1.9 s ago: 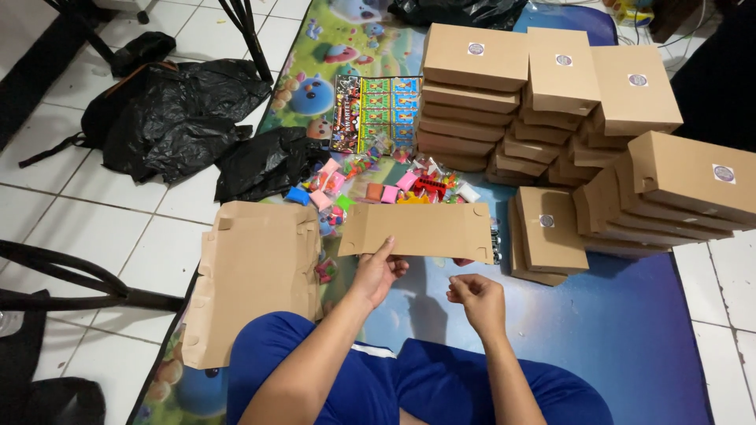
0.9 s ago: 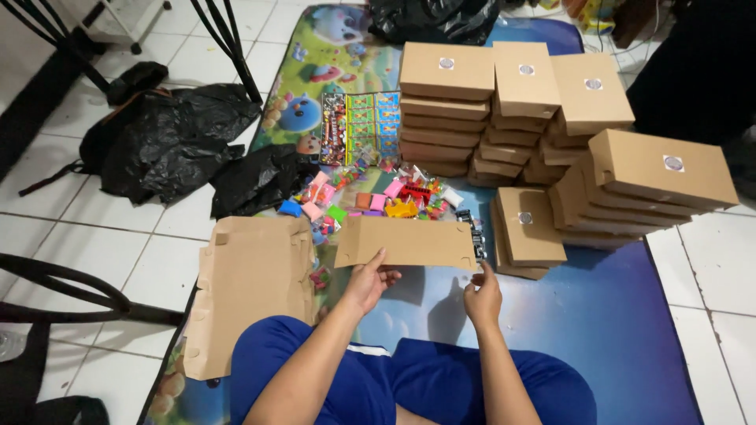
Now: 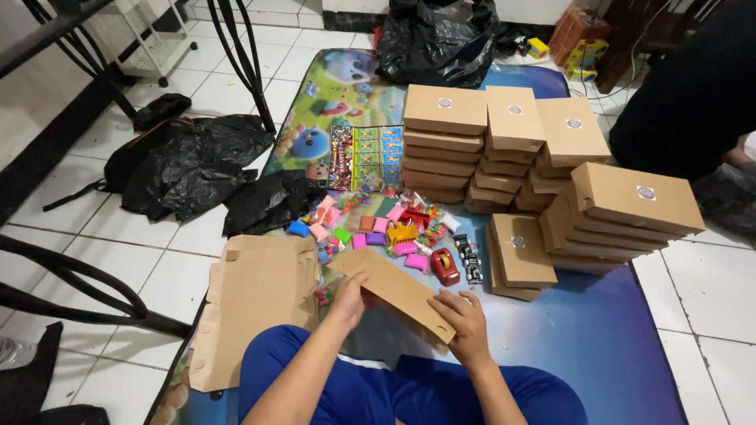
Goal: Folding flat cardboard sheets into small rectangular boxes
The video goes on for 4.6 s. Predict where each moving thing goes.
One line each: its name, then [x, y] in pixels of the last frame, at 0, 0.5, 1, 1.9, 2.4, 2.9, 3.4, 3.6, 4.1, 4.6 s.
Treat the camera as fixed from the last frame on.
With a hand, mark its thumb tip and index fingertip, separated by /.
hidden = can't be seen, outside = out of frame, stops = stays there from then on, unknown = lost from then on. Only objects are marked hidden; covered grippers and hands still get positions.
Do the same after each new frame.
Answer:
brown cardboard box blank: [396, 288] [430, 294] [412, 304] [401, 300] [410, 268] [411, 275] [419, 275] [426, 273] [427, 275] [419, 262]
left hand: [365, 271]/[374, 274] [327, 241]/[340, 250] [362, 256]/[386, 270] [369, 267]/[370, 268] [354, 253]/[365, 264] [366, 284]/[371, 275] [379, 298]/[376, 278] [381, 301]/[381, 278] [381, 303]/[381, 302] [373, 293]/[372, 292]
right hand: [430, 320]/[428, 298] [484, 288]/[478, 285] [475, 289]/[474, 274] [448, 301]/[452, 283] [454, 296]/[454, 298] [448, 294]/[460, 293] [395, 323]/[400, 307] [374, 323]/[376, 316] [391, 305]/[396, 311] [387, 301]/[388, 303]

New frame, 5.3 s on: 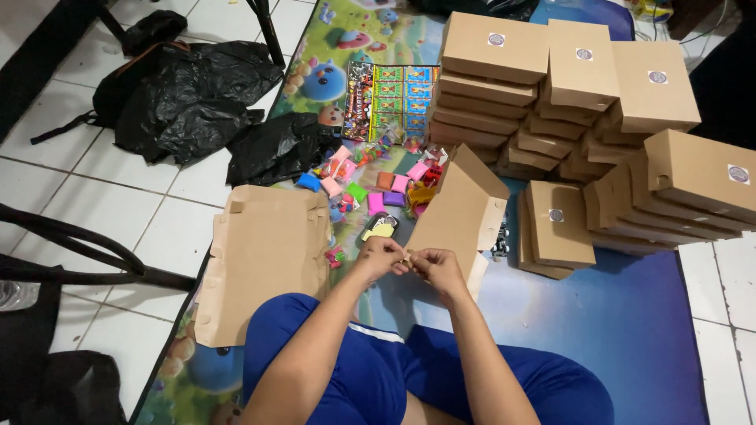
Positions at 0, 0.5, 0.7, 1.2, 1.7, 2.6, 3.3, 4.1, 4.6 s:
brown cardboard box blank: [457, 220] [458, 221] [458, 220] [459, 221] [460, 222] [454, 229] [454, 230] [431, 220] [430, 220]
left hand: [403, 255]/[404, 255] [403, 255]/[403, 254] [403, 256]/[404, 255] [401, 256]/[405, 256] [400, 258]/[405, 259] [405, 255]/[402, 263] [405, 254]/[402, 259] [376, 249]/[373, 251] [444, 285]/[434, 264]
right hand: [414, 260]/[411, 261] [413, 258]/[413, 263] [412, 258]/[414, 259] [413, 258]/[412, 256] [411, 263]/[410, 257] [402, 263]/[401, 256] [407, 264]/[401, 254] [473, 272]/[466, 268] [461, 280]/[459, 278]

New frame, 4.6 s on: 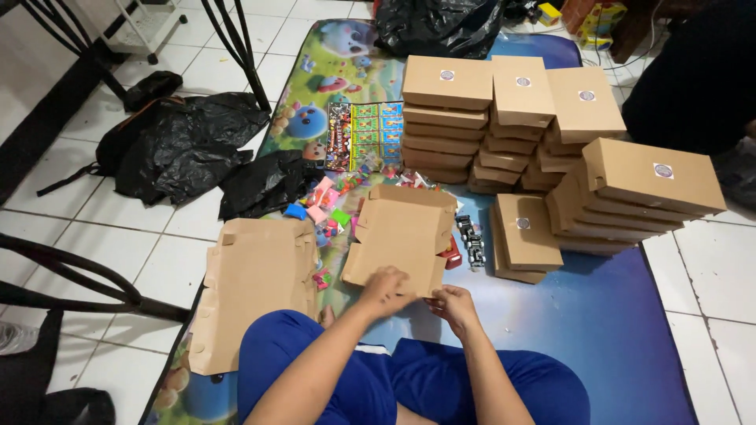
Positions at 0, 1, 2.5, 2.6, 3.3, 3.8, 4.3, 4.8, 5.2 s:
left hand: [416, 297]/[406, 279] [414, 284]/[418, 292] stops

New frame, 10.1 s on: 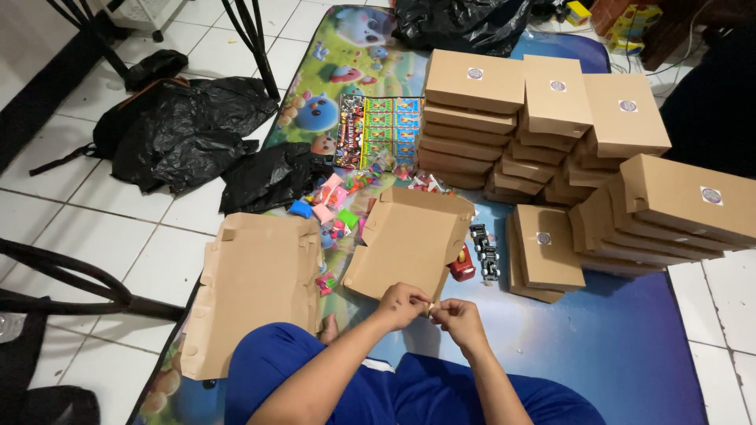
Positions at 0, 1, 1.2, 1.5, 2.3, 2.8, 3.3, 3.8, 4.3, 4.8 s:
brown cardboard box blank: [409, 244] [388, 252] [385, 254] [383, 248] [367, 268] [361, 270] [360, 269] [366, 261] [367, 261] [362, 278]
left hand: [424, 307]/[427, 303] [419, 308]/[423, 305] [417, 309]/[420, 306] [420, 305]/[423, 301] [428, 300]/[428, 293] [428, 298]/[431, 294] [426, 297]/[431, 293] [430, 290]/[430, 284] [431, 293]/[430, 288] [433, 296]/[433, 293]
right hand: [433, 313]/[433, 314] [422, 313]/[429, 307] [423, 313]/[426, 314] [424, 311]/[429, 312] [439, 294]/[439, 298] [437, 294]/[438, 297] [436, 292]/[441, 293] [432, 292]/[437, 290] [432, 294]/[437, 289] [441, 293]/[440, 289]

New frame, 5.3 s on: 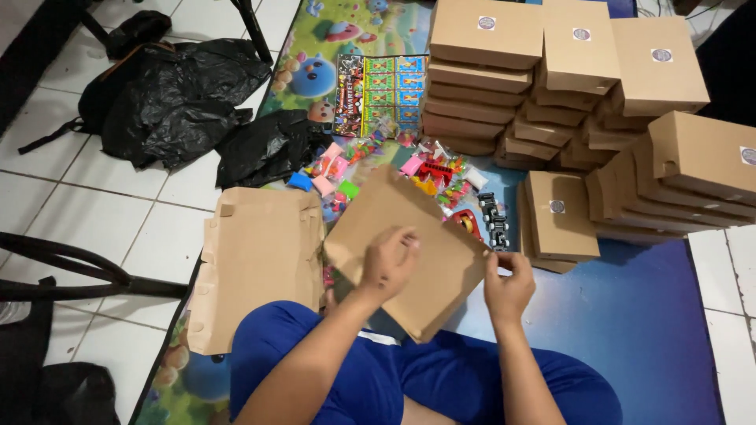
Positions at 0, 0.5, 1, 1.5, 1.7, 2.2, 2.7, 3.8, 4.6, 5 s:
brown cardboard box blank: [411, 254] [436, 204] [435, 205] [446, 207] [446, 207] [434, 206] [433, 232] [434, 236] [434, 234] [440, 234]
left hand: [417, 244]/[418, 234] [397, 226]/[363, 222] [396, 238]/[393, 214] [400, 233]/[398, 212] [398, 232]/[395, 214] [387, 217]/[379, 197] [378, 220]/[382, 214] [405, 230]/[409, 228] [408, 230]/[409, 230] [410, 233]/[412, 232]
right hand: [494, 257]/[494, 259] [524, 254]/[523, 256] [492, 262]/[496, 260] [486, 271]/[491, 271] [485, 273]/[490, 274] [485, 274]/[492, 276] [479, 284]/[488, 276] [419, 248]/[420, 249] [426, 240]/[427, 242] [431, 240]/[431, 242]

